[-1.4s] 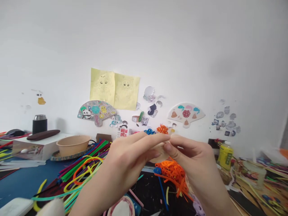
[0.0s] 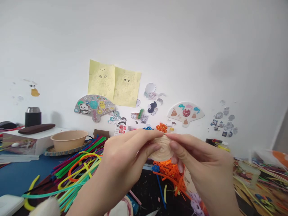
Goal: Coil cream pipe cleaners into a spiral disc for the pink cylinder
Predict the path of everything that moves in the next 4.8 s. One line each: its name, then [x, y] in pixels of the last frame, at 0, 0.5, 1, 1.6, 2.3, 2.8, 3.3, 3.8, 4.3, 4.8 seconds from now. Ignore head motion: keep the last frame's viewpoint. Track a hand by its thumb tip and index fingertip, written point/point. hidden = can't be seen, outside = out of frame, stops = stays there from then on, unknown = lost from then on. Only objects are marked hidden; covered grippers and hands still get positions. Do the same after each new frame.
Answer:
cream pipe cleaner spiral disc: [162, 148] [164, 148] [164, 147] [164, 146] [163, 146] [164, 145] [160, 142] [164, 148] stops
left hand: [157, 142]/[163, 138] [158, 142]/[162, 140] [156, 139]/[165, 141] [156, 139]/[165, 138] [155, 139]/[165, 141] [156, 138]/[161, 137] [153, 137]/[155, 135] [159, 141]/[162, 140] [161, 141]/[164, 140] [161, 141]/[164, 136]
right hand: [169, 143]/[167, 136] [169, 142]/[168, 136] [169, 142]/[166, 138] [168, 143]/[166, 143] [169, 141]/[166, 138] [175, 138]/[170, 137] [170, 141]/[166, 137] [166, 139]/[162, 135] [167, 138]/[163, 134] [167, 139]/[164, 136]

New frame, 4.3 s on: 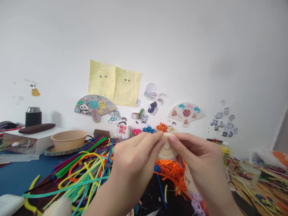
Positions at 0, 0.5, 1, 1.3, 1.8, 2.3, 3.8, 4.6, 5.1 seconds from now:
cream pipe cleaner spiral disc: [166, 146] [166, 147] [166, 147] [166, 147] [166, 146] [166, 146] [163, 146] [159, 141] [151, 137]
left hand: [162, 140]/[165, 138] [162, 140]/[165, 135] [161, 139]/[166, 139] [161, 139]/[166, 141] [158, 141]/[165, 142] [161, 140]/[166, 140] [159, 138]/[162, 139] [152, 134]/[156, 135] [145, 130]/[148, 131]
right hand: [167, 137]/[164, 133] [168, 138]/[165, 135] [168, 138]/[164, 134] [167, 138]/[163, 135] [167, 138]/[163, 136] [168, 137]/[165, 136] [168, 141]/[163, 136] [175, 135]/[175, 144] [168, 136]/[178, 158]

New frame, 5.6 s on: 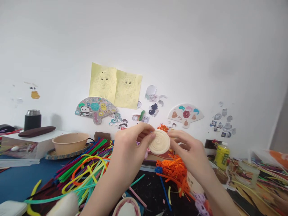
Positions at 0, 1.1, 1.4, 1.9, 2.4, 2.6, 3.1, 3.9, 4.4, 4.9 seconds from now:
cream pipe cleaner spiral disc: [159, 142] [166, 147] [166, 148] [165, 148] [167, 148] [166, 148] [164, 146] [166, 143] [163, 146] [163, 148]
left hand: [153, 134]/[157, 136] [161, 139]/[164, 141] [162, 141]/[164, 142] [161, 140]/[163, 142] [163, 141]/[165, 142] [162, 141]/[164, 141] [160, 138]/[162, 140] [165, 137]/[167, 141] [164, 138]/[165, 143] [166, 139]/[167, 145]
right hand: [168, 137]/[166, 143] [169, 138]/[162, 144] [169, 139]/[163, 145] [167, 143]/[163, 143] [168, 146]/[163, 145] [166, 146]/[161, 145] [167, 145]/[164, 136] [170, 144]/[166, 134] [169, 147]/[168, 139] [171, 148]/[169, 142]

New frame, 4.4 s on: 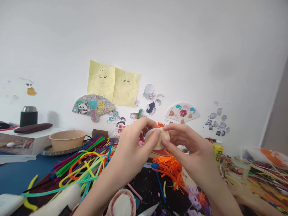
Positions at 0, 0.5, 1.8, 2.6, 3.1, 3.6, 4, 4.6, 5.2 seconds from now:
cream pipe cleaner spiral disc: [157, 139] [157, 140] [158, 143] [159, 142] [164, 142] [164, 142] stops
left hand: [158, 131]/[159, 135] [160, 132]/[160, 138] [163, 134]/[163, 140] [164, 134]/[163, 139] [166, 134]/[167, 131] [165, 134]/[166, 134] [166, 136]/[168, 137] [166, 136]/[167, 138] [165, 135]/[166, 138]
right hand: [162, 140]/[162, 132] [164, 140]/[163, 134] [167, 140]/[164, 137] [167, 139]/[165, 137] [166, 136]/[168, 129] [166, 135]/[167, 136] [169, 135]/[168, 138] [168, 135]/[168, 136] [167, 136]/[165, 135]

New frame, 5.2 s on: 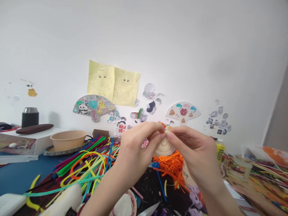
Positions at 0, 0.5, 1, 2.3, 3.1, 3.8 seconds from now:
cream pipe cleaner spiral disc: [164, 143] [163, 143] [164, 143] [164, 144] [165, 142] [154, 138]
left hand: [164, 135]/[165, 137] [163, 134]/[163, 136] [163, 135]/[164, 137] [164, 135]/[167, 137] [164, 136]/[165, 129] [152, 131]/[153, 130]
right hand: [166, 135]/[164, 135] [164, 134]/[162, 133] [165, 134]/[163, 134] [165, 133]/[164, 133] [168, 131]/[165, 128] [170, 130]/[164, 126]

